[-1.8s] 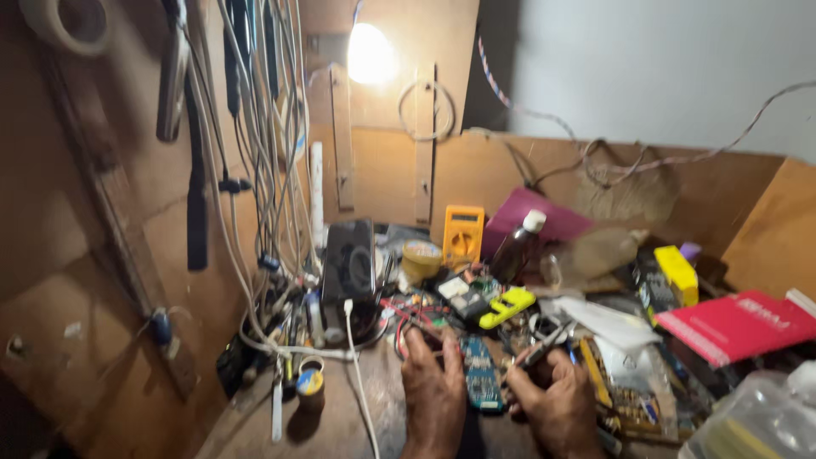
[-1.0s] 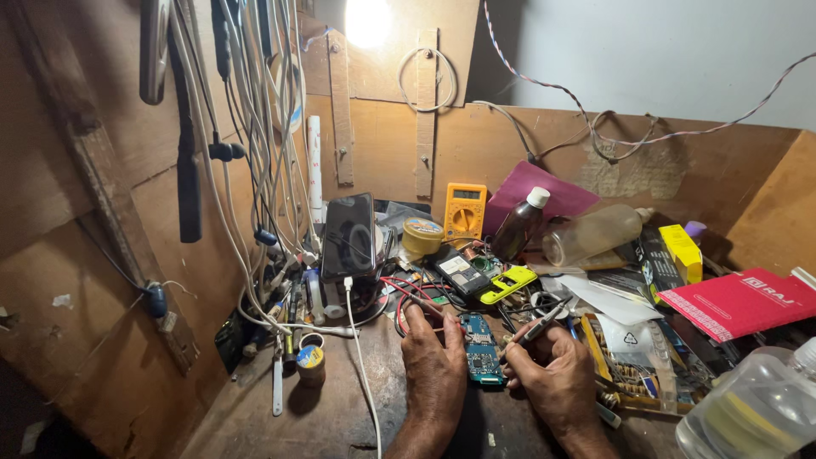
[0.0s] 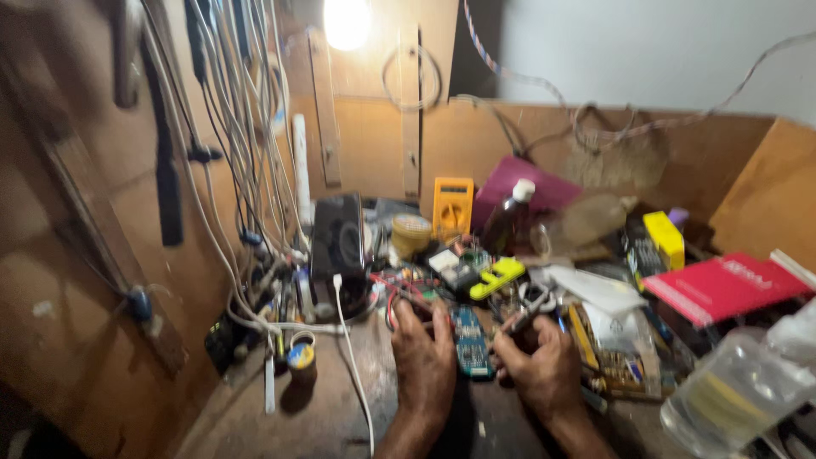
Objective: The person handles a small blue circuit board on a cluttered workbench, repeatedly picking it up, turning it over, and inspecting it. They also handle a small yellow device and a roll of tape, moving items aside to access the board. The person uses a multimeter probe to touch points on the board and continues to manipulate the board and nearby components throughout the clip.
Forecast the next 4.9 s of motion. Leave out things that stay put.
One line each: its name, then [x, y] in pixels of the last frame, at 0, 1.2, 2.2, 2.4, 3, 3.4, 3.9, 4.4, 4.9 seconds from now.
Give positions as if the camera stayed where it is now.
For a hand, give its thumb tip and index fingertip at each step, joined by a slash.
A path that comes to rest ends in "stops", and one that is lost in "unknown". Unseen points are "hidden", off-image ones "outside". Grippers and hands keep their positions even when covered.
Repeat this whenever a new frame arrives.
blue circuit board: [471, 340] [471, 340] [471, 340] [471, 340] [469, 349] [476, 352] [474, 328] [474, 325] [473, 320]
red multimeter probe: [414, 302] [413, 300] [390, 273] [367, 270] [388, 292] stops
black multimeter probe: [523, 317] [523, 318] [430, 298] [412, 294] stops
left hand: [429, 322]/[424, 305] [438, 309]/[425, 309] [410, 267]/[398, 280] [388, 271]/[372, 277] [438, 336]/[432, 326] [449, 342]/[445, 336] [446, 300]/[461, 297] [450, 306]/[463, 299] [450, 308]/[462, 305]
right hand: [499, 338]/[503, 336] [497, 337]/[500, 332] [477, 335]/[487, 327] [450, 359]/[485, 330] [469, 375]/[496, 345] [476, 380]/[504, 353] [466, 352]/[491, 329] [463, 348]/[494, 324] [472, 343]/[506, 327]

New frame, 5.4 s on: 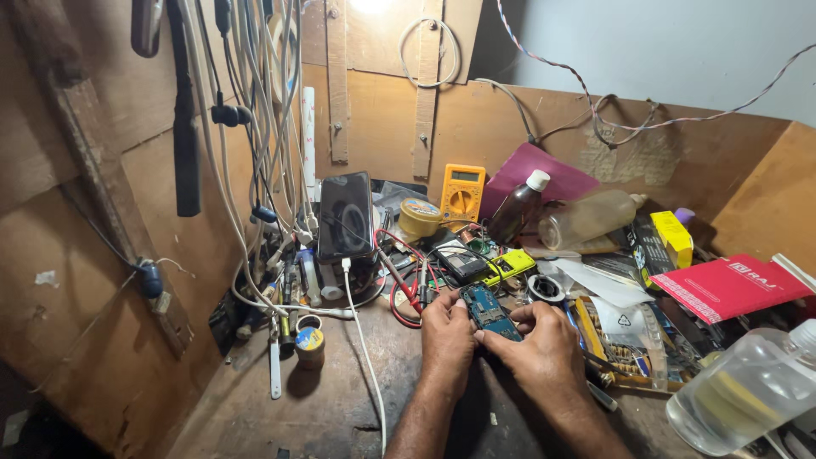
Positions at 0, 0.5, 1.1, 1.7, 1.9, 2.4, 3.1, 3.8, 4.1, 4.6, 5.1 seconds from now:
right hand: [482, 338]/[521, 321] [483, 344]/[522, 322] [485, 341]/[526, 322] [484, 333]/[509, 306] [484, 332]/[507, 305] [484, 331]/[506, 306] [483, 333]/[507, 308] [481, 337]/[508, 312] [487, 332]/[513, 310] [489, 331]/[516, 307] [480, 334]/[506, 306]

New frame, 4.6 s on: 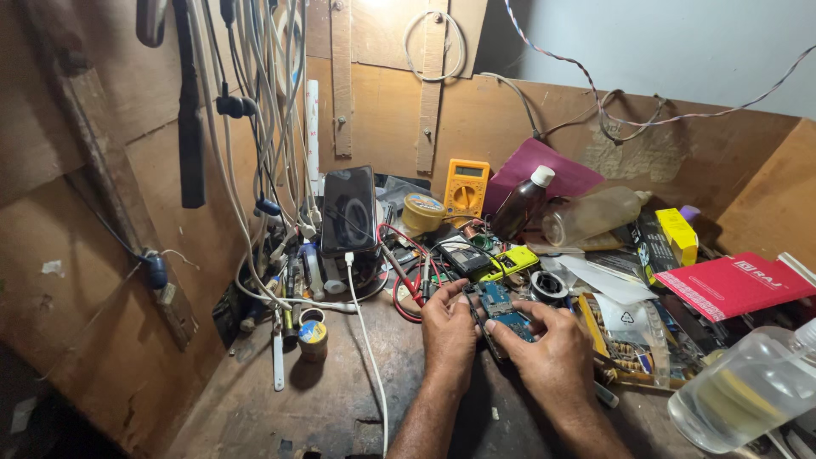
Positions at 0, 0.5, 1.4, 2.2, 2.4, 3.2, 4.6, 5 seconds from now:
blue circuit board: [501, 312] [494, 312] [533, 292] [519, 312] [526, 301] [515, 314] [492, 314] [491, 317]
left hand: [463, 295]/[466, 280] [463, 295]/[467, 282] [461, 295]/[464, 281] [469, 298]/[468, 283] [472, 295]/[469, 281] [472, 300]/[466, 285] [457, 294]/[462, 281] [482, 297]/[467, 278]
right hand: [492, 328]/[518, 304] [482, 330]/[509, 303] [530, 301]/[536, 284] [531, 296]/[532, 293] [540, 295]/[543, 276] [512, 331]/[532, 303] [482, 334]/[511, 307] [485, 337]/[504, 307]

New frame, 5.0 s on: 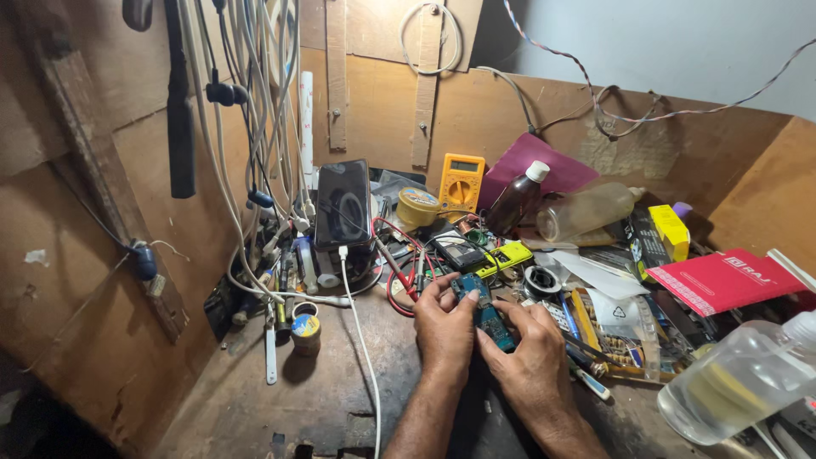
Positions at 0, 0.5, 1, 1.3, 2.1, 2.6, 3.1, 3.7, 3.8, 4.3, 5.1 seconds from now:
blue circuit board: [485, 312] [485, 313] [485, 319] [489, 319] [470, 308] [468, 307] [475, 304] [482, 299] [486, 298] [478, 308] [470, 312]
left hand: [475, 292]/[460, 273] [474, 292]/[460, 274] [465, 280]/[467, 274] [473, 282]/[475, 275] [457, 280]/[453, 269] [464, 288]/[453, 269] [468, 282]/[448, 269] [471, 287]/[469, 288] [454, 274]/[452, 286] [450, 221]/[459, 209] [467, 187]/[460, 179]
right hand: [478, 332]/[497, 302] [478, 334]/[500, 304] [493, 316]/[503, 307] [497, 317]/[502, 314] [474, 345]/[503, 313] [474, 345]/[500, 315] [480, 335]/[506, 312] [487, 331]/[511, 311] [486, 328]/[512, 312] [476, 332]/[508, 312] [472, 337]/[498, 319]

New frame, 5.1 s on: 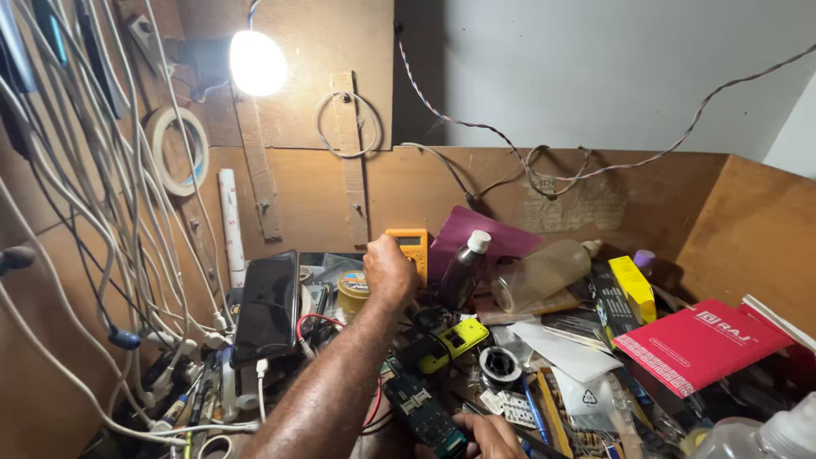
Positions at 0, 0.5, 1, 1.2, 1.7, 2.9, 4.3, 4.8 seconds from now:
left hand: [407, 264]/[398, 257] [409, 262]/[402, 260] [379, 390]/[387, 378] [380, 385]/[409, 373] [371, 384]/[390, 353] [373, 381]/[390, 349] [376, 378]/[393, 348] [382, 376]/[401, 358]
right hand: [426, 444]/[455, 415] [428, 441]/[463, 412] [428, 446]/[465, 419] outside/[452, 426] [444, 447]/[443, 426] [443, 432]/[449, 432] [441, 433]/[450, 436] [436, 434]/[446, 438]

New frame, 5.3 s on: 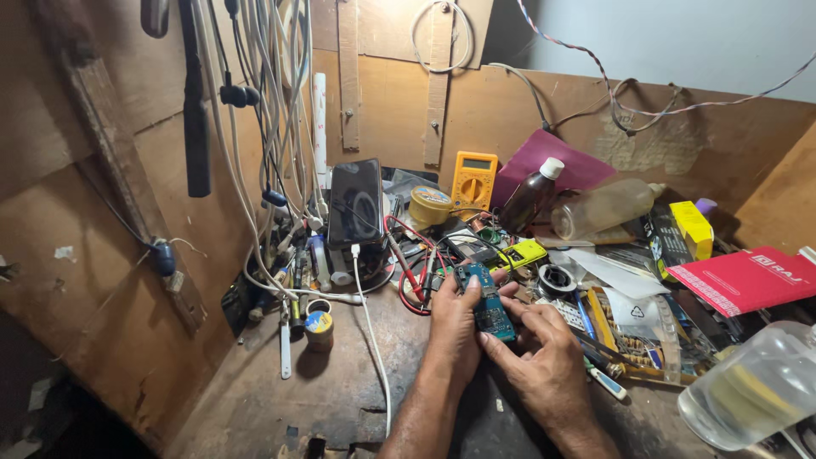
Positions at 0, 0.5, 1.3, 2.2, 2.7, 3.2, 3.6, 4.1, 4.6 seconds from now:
blue circuit board: [486, 303] [482, 302] [474, 291] [486, 297] [480, 289] [477, 293] stops
left hand: [475, 275]/[478, 258] [439, 272]/[461, 256] [441, 270]/[461, 251] [439, 271]/[459, 249] [440, 272]/[459, 252] [441, 271]/[460, 251] [441, 266]/[463, 254] [471, 272]/[467, 253] [465, 273]/[460, 258]
right hand: [483, 340]/[501, 302] [485, 338]/[497, 302] [474, 317]/[495, 299] [506, 294]/[506, 292] [480, 311]/[491, 290] [478, 317]/[495, 292] [478, 319]/[495, 294] [481, 318]/[497, 294] [507, 308]/[494, 318]

